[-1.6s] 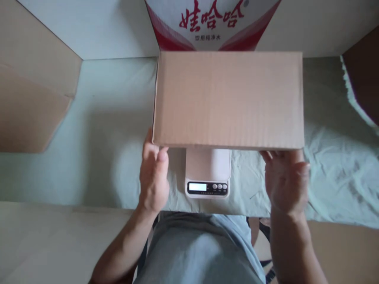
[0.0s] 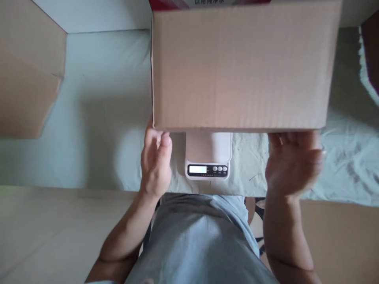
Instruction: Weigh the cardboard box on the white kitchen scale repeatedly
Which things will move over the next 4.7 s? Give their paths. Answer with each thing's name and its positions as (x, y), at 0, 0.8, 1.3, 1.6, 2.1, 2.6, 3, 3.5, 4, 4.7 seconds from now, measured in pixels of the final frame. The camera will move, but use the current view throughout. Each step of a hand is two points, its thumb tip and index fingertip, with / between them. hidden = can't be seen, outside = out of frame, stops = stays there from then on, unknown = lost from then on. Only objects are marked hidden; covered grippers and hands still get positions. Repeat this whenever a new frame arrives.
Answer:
small brown cardboard box: (243, 68) (217, 75) (217, 81) (217, 80) (234, 84) (222, 126) (219, 128) (223, 122) (228, 57) (216, 83)
left hand: (164, 144)/(171, 141) (173, 107)/(177, 103) (158, 111)/(161, 105) (164, 102)/(172, 93) (149, 127)/(163, 103) (160, 159)/(168, 140) (146, 152)/(156, 137) (157, 156)/(161, 138) (162, 91)/(160, 74) (159, 111)/(167, 107)
right hand: (308, 156)/(286, 127) (265, 110)/(252, 96) (268, 115)/(259, 105) (264, 105)/(255, 92) (320, 141)/(295, 109) (284, 164)/(268, 143) (287, 159)/(262, 141) (285, 166)/(271, 143) (292, 104)/(276, 83) (267, 116)/(256, 107)

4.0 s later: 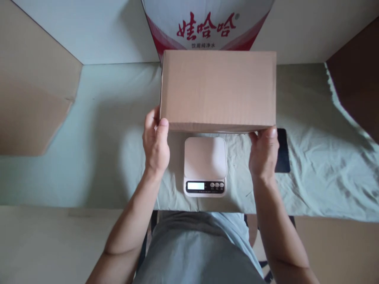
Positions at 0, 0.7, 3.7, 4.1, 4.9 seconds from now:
small brown cardboard box: (219, 91) (210, 107) (214, 100) (211, 103) (211, 104)
left hand: (164, 120)/(162, 104) (160, 132)/(167, 127) (160, 125)/(180, 111) (160, 123)/(175, 109) (153, 126)/(165, 113)
right hand: (272, 131)/(259, 111) (256, 137)/(246, 127) (278, 130)/(249, 112) (267, 128)/(244, 113) (265, 132)/(249, 117)

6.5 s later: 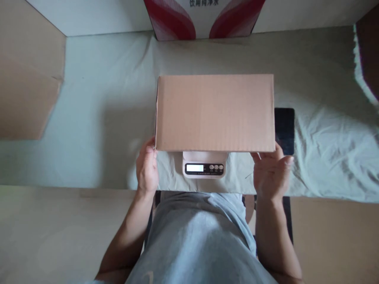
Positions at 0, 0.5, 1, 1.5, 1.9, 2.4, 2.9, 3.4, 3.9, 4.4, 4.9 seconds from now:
small brown cardboard box: (216, 113) (215, 112) (226, 41) (213, 75) (212, 80) (213, 75) (222, 93) (214, 122) (215, 124) (215, 120) (219, 57)
left hand: (148, 148)/(157, 137) (146, 155)/(157, 141) (141, 108)/(156, 92) (157, 106)/(168, 98) (153, 113)/(161, 105) (157, 105)/(169, 95) (146, 148)/(154, 133) (154, 161)/(160, 149) (156, 151)/(160, 142) (151, 153)/(156, 136) (145, 102)/(150, 83)
right hand: (293, 156)/(269, 136) (289, 160)/(266, 138) (311, 108)/(274, 93) (271, 108)/(249, 95) (266, 115)/(252, 104) (273, 104)/(252, 92) (313, 159)/(278, 127) (286, 177)/(263, 146) (267, 157)/(255, 141) (282, 166)/(263, 142) (283, 110)/(267, 87)

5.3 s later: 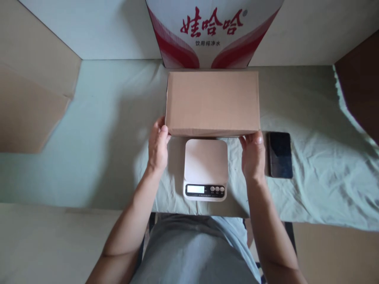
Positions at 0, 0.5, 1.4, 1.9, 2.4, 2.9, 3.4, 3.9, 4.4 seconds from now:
small brown cardboard box: (213, 103) (210, 107) (221, 133) (217, 143) (217, 143) (226, 131) (219, 97) (214, 107) (215, 103)
left hand: (164, 126)/(167, 117) (166, 139)/(166, 132) (155, 167)/(160, 149) (155, 175)/(160, 158) unknown
right hand: (258, 136)/(247, 120) (256, 143)/(248, 132) (285, 188)/(270, 160) (278, 190)/(265, 164) (264, 179)/(254, 162) (303, 194)/(277, 163) (275, 140)/(260, 118) (259, 139)/(247, 128) (259, 137)/(246, 122)

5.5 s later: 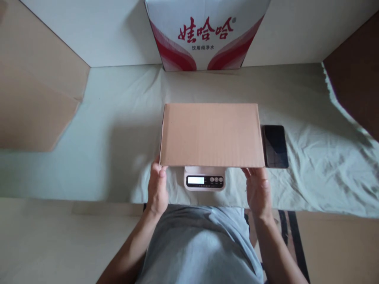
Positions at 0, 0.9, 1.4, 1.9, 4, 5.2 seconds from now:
small brown cardboard box: (212, 135) (222, 98) (211, 98) (209, 103) (212, 130) (208, 100)
left hand: (161, 170)/(166, 162) (159, 150)/(166, 134) (167, 128)/(172, 122) (169, 129)/(171, 121) (156, 166)/(162, 153) (169, 123)/(173, 116)
right hand: (266, 178)/(250, 157) (285, 159)/(261, 137) (252, 132)/(242, 119) (252, 128)/(240, 119) (265, 166)/(254, 149) (249, 123)/(239, 113)

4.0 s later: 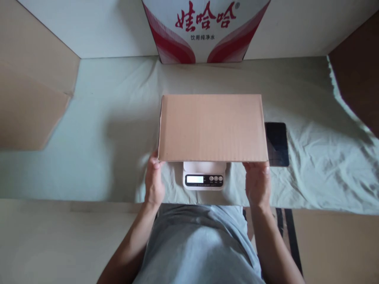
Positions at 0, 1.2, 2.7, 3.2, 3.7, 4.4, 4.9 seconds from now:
small brown cardboard box: (213, 128) (208, 95) (215, 132) (214, 134) (215, 134) (216, 86) (209, 97)
left hand: (154, 166)/(160, 152) (167, 121)/(171, 113) (156, 170)/(160, 154) unknown
right hand: (267, 166)/(256, 148) (252, 121)/(241, 110) (277, 179)/(255, 158) (263, 165)/(252, 151) (269, 168)/(257, 152) (270, 127)/(254, 109) (254, 123)/(244, 109)

